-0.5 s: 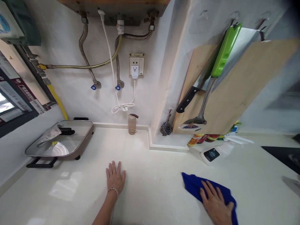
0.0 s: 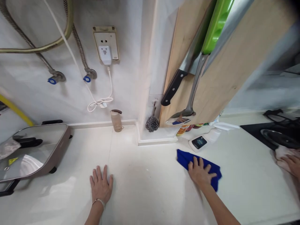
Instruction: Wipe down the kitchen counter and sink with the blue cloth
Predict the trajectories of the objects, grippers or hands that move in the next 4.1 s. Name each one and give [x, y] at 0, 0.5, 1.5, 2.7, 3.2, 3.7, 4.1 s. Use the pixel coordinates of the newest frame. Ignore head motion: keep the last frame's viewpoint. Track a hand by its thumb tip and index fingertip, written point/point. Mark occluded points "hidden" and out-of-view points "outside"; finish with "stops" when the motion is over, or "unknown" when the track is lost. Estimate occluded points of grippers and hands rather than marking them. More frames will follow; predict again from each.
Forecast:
blue cloth: [199, 167] [152, 156] [255, 195] [166, 215] outside outside [133, 222]
left hand: [110, 177]/[105, 167] [110, 174]/[105, 166] [115, 170]/[107, 163] [105, 180]/[102, 171] [78, 214]/[69, 205] [81, 217]/[70, 206] [80, 217]/[69, 207]
right hand: [192, 163]/[195, 158] [145, 157]/[150, 149] [243, 189]/[245, 181] outside/[159, 205] outside/[173, 221] outside outside/[122, 224]

